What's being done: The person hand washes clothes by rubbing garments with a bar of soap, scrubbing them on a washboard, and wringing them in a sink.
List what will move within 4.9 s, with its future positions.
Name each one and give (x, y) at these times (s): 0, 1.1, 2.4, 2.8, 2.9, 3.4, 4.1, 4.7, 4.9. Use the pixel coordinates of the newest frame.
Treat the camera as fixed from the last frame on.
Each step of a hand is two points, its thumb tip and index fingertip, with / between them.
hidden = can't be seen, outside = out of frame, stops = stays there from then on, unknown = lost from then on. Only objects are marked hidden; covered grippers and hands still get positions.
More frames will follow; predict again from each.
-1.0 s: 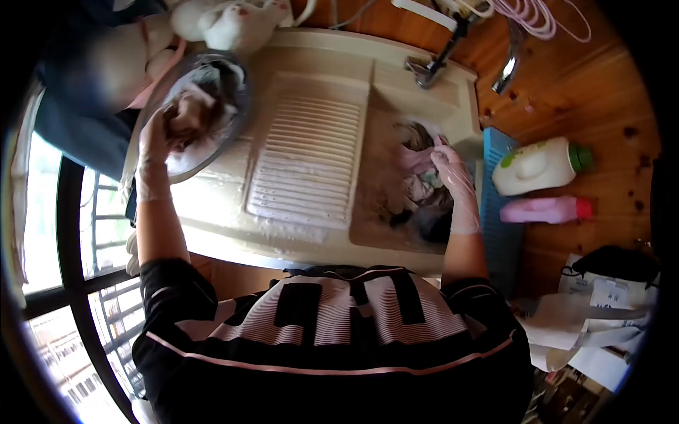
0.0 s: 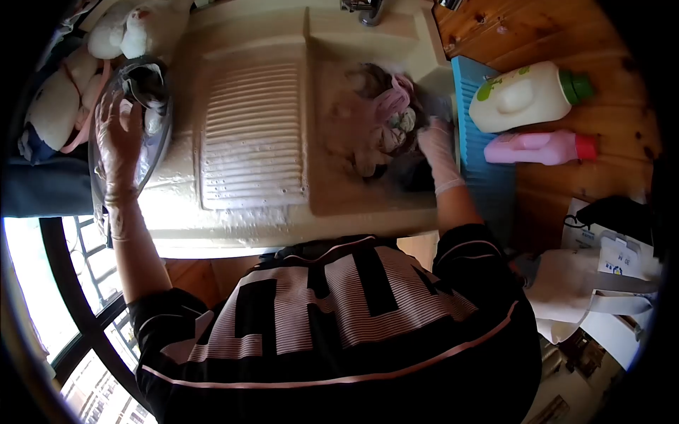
black garment with straps: (413, 172) (426, 106) (316, 107) (311, 107) (306, 84) (220, 44) (249, 122) stops
left hand: (136, 102)/(123, 87) (369, 127)/(386, 102) (252, 61)/(301, 51) (255, 84)/(278, 54) (229, 69)/(240, 18) (149, 89)/(140, 69) (242, 168)/(241, 146) (249, 170)/(245, 141) (249, 171)/(243, 141)
right hand: (422, 123)/(427, 119) outside (360, 39)/(363, 34) (412, 12)/(406, 12) outside outside (368, 120)/(371, 112) (373, 146)/(376, 135) (371, 167)/(372, 159)

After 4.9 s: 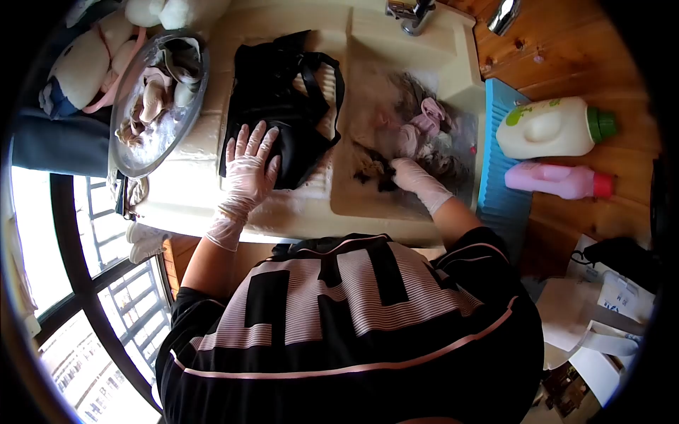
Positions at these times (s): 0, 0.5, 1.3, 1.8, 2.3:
right hand: (392, 174)/(394, 166) (366, 77)/(370, 75) (364, 154)/(364, 149) (359, 172)/(361, 168) (371, 162)/(372, 158)

